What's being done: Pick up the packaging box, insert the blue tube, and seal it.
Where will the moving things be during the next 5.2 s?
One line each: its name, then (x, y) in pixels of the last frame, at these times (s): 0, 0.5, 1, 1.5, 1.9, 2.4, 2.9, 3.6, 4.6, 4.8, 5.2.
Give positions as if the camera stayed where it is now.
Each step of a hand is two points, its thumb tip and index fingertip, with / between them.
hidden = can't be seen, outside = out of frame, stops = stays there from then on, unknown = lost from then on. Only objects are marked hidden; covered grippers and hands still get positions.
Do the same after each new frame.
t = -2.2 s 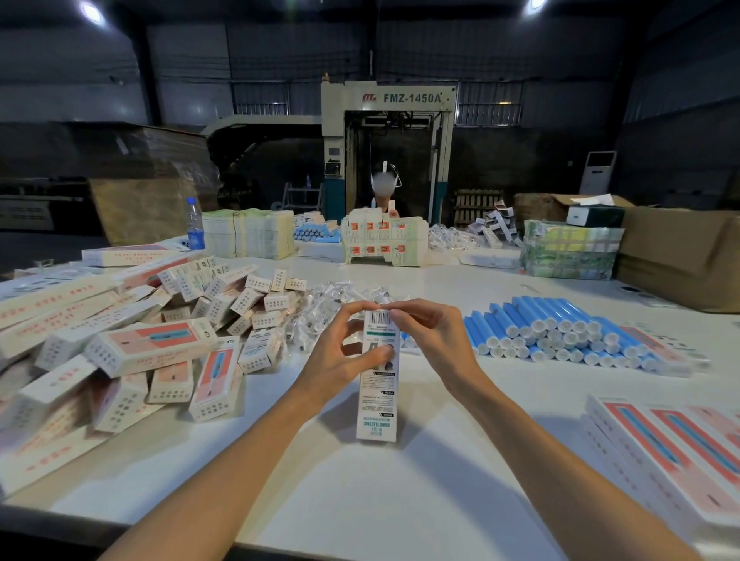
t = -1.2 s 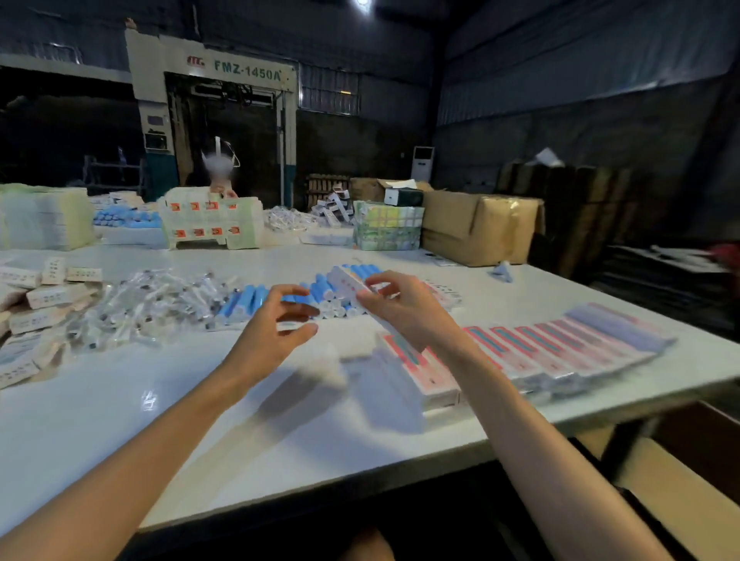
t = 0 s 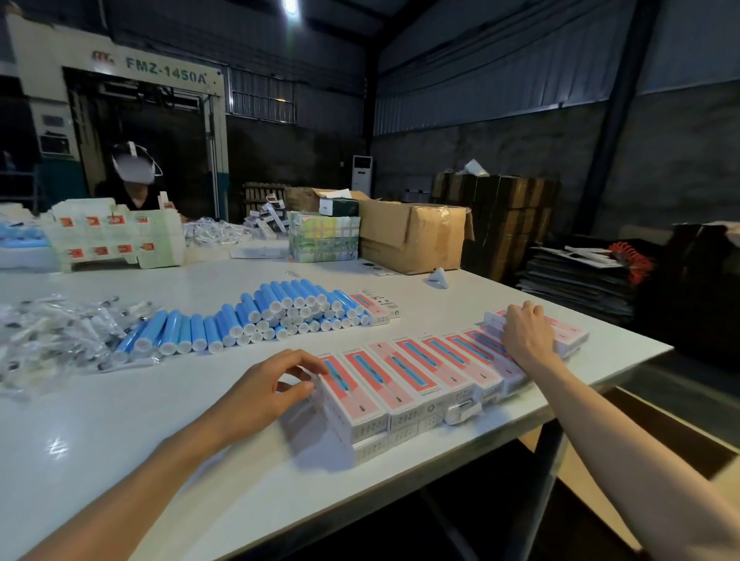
white and pink packaging box: outside outside outside outside outside (27, 364) (46, 365) (53, 369) outside outside outside
blue tube: hidden hidden hidden hidden hidden hidden (267, 288) (115, 248) hidden hidden hidden
left hand: (310, 382)/(325, 372) (245, 371)/(259, 368) outside outside outside/(4, 323) (50, 345)/(49, 334) (77, 349)/(77, 336) (93, 350)/(88, 335) outside outside outside
right hand: (510, 325)/(514, 316) (267, 293)/(266, 310) (100, 382)/(90, 394) (83, 390)/(69, 400) (96, 379)/(81, 385) (231, 298)/(229, 294) (267, 303)/(267, 294) (99, 257)/(133, 208) (128, 331)/(106, 319) (93, 338)/(92, 332) (106, 347)/(89, 338)

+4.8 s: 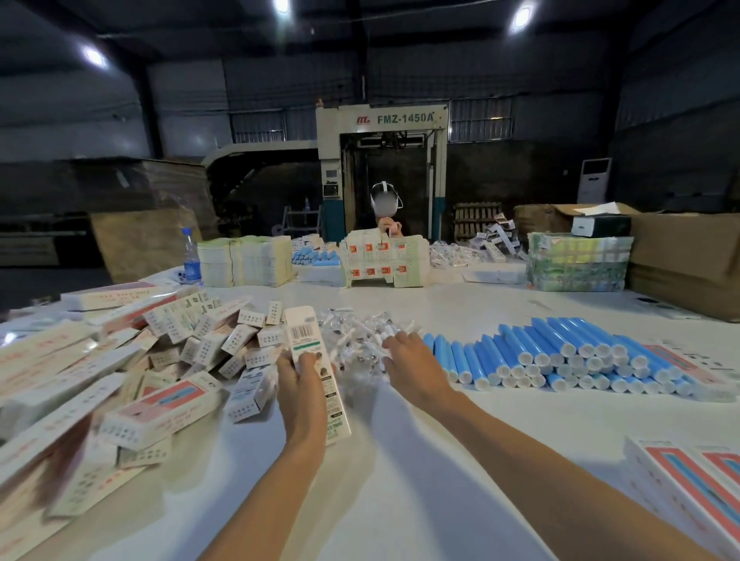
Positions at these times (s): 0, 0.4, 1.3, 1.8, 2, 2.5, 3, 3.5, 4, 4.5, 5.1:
white and pink packaging box: (318, 376) (333, 376) (407, 402) (402, 402) (404, 403) (409, 417) (418, 434) (418, 435) (417, 440) (418, 439) (417, 432)
wrapped white brush head: hidden (389, 340) (418, 316) hidden hidden hidden hidden hidden hidden hidden hidden
left hand: (306, 355)/(310, 348) (328, 352)/(330, 348) (416, 372)/(402, 348) (407, 370)/(395, 354) (402, 374)/(376, 331) (405, 382)/(392, 339) (418, 398)/(408, 353) (421, 396)/(412, 351) (423, 400)/(412, 353) (424, 398)/(408, 350) (408, 372)/(396, 333)
right hand: (390, 355)/(388, 349) (393, 363)/(381, 352) (420, 303)/(417, 295) (412, 307)/(403, 301) (411, 336)/(415, 315) (407, 355)/(403, 349) (430, 340)/(428, 337) (436, 332)/(425, 344) (430, 350)/(426, 353) (432, 351)/(425, 358) (412, 354)/(410, 345)

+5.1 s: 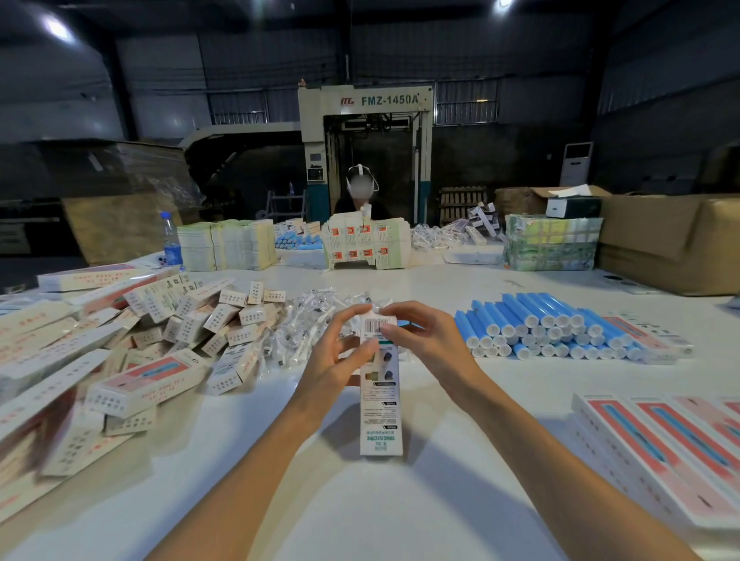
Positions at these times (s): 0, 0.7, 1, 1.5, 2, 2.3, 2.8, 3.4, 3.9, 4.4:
white and pink packaging box: (380, 387) (378, 393) (382, 370) (606, 361) outside outside outside hidden hidden hidden
white and pink packaging box: (232, 368) (232, 368) (232, 368) (232, 368) (232, 368) (232, 368) (232, 368) (232, 368) (244, 354) (293, 356)
left hand: (378, 340)/(367, 305) (371, 336)/(365, 322) (354, 329)/(347, 319) (432, 385)/(453, 374) (511, 400)/(534, 406) (524, 403)/(559, 405) (478, 396)/(504, 400) (298, 350)/(298, 343) (248, 368)/(215, 344) (312, 377)/(286, 331)
right hand: (382, 324)/(380, 315) (382, 326)/(377, 316) (385, 326)/(360, 346) (561, 330)/(569, 334) outside outside (668, 318)/(662, 335) (360, 374)/(349, 374) stops

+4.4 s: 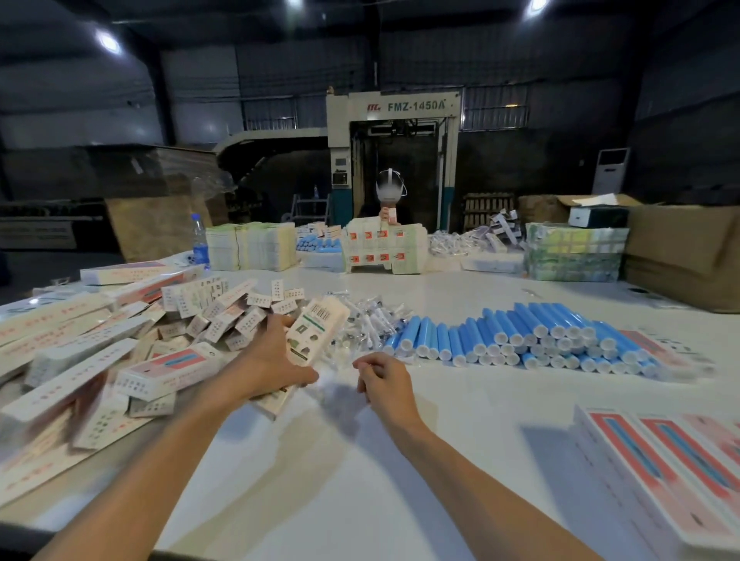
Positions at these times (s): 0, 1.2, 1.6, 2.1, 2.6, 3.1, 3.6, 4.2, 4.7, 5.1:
white and pink packaging box: (301, 353) (378, 355) (373, 355) (367, 354) (323, 339) (342, 342) (373, 356) (374, 359) (370, 356) (372, 363)
blue tube: hidden (508, 301) (400, 241) (383, 282) hidden hidden hidden hidden hidden hidden
wrapped white brush head: hidden hidden hidden hidden hidden (394, 328) (378, 285) hidden hidden hidden
left hand: (318, 374)/(295, 329) (383, 341)/(377, 331) (380, 338)/(370, 330) (375, 335)/(370, 325) (323, 320)/(318, 316) (345, 326)/(341, 322) (381, 346)/(378, 333) (382, 344)/(378, 331) (375, 342)/(361, 314) (382, 345)/(366, 304)
right hand: (367, 370)/(356, 370) (517, 307)/(520, 296) (393, 238)/(404, 234) (377, 287)/(385, 258) (400, 336)/(393, 340) (412, 344)/(399, 332) (396, 261)/(386, 266) (370, 293)/(370, 293) (379, 321)/(382, 296) (385, 324)/(381, 306)

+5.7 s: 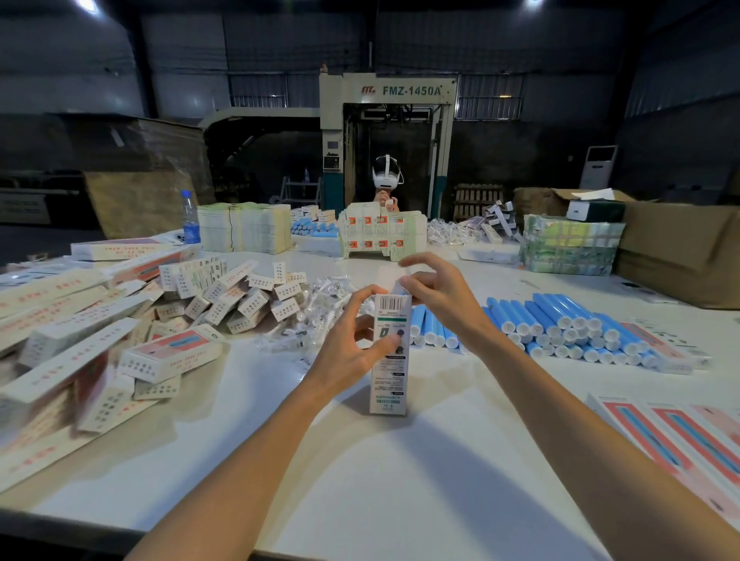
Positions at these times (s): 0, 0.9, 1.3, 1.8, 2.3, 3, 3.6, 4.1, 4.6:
white and pink packaging box: (391, 353) (391, 353) (389, 355) (389, 356) (388, 361) (489, 364) outside outside outside
left hand: (399, 336)/(383, 294) (398, 334)/(382, 290) (399, 335)/(379, 291) (402, 334)/(383, 286) (400, 335)/(384, 294) (462, 327)/(435, 284) (552, 391)/(572, 381) (561, 401)/(586, 400) (497, 385)/(509, 384)
right hand: (402, 277)/(402, 266) (399, 295)/(399, 293) (400, 294)/(400, 293) (401, 297)/(393, 290) (402, 305)/(394, 293) (472, 322)/(449, 306) outside outside (569, 301)/(560, 309)

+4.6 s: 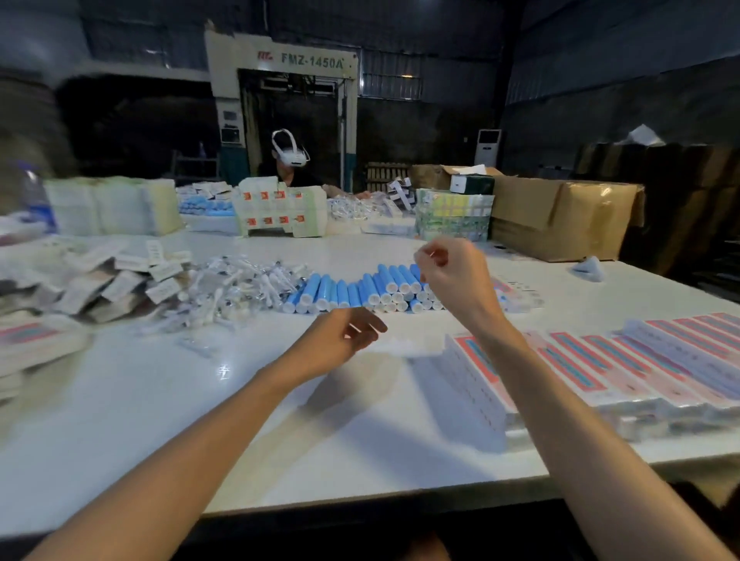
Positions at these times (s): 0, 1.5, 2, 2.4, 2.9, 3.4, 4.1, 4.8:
white and pink packaging box: (35, 341) (256, 315) (254, 311) (262, 311) (260, 316) (230, 309) (191, 308) (260, 309)
blue tube: hidden hidden (439, 269) (365, 208) (287, 217) hidden hidden hidden
wrapped white brush head: hidden hidden hidden hidden hidden hidden (248, 307) (277, 203)
left hand: (372, 335)/(382, 333) (250, 287)/(264, 292) (261, 291)/(262, 285) (271, 297)/(269, 283) (271, 298)/(272, 286) (238, 287)/(238, 281) (187, 289)/(183, 287) (276, 296)/(265, 283)
right hand: (423, 255)/(418, 263) (360, 263)/(360, 260) (431, 273)/(430, 265) (375, 239)/(386, 190) (273, 226)/(298, 169) (265, 247)/(264, 236) (262, 319)/(253, 323) (275, 204)/(280, 186)

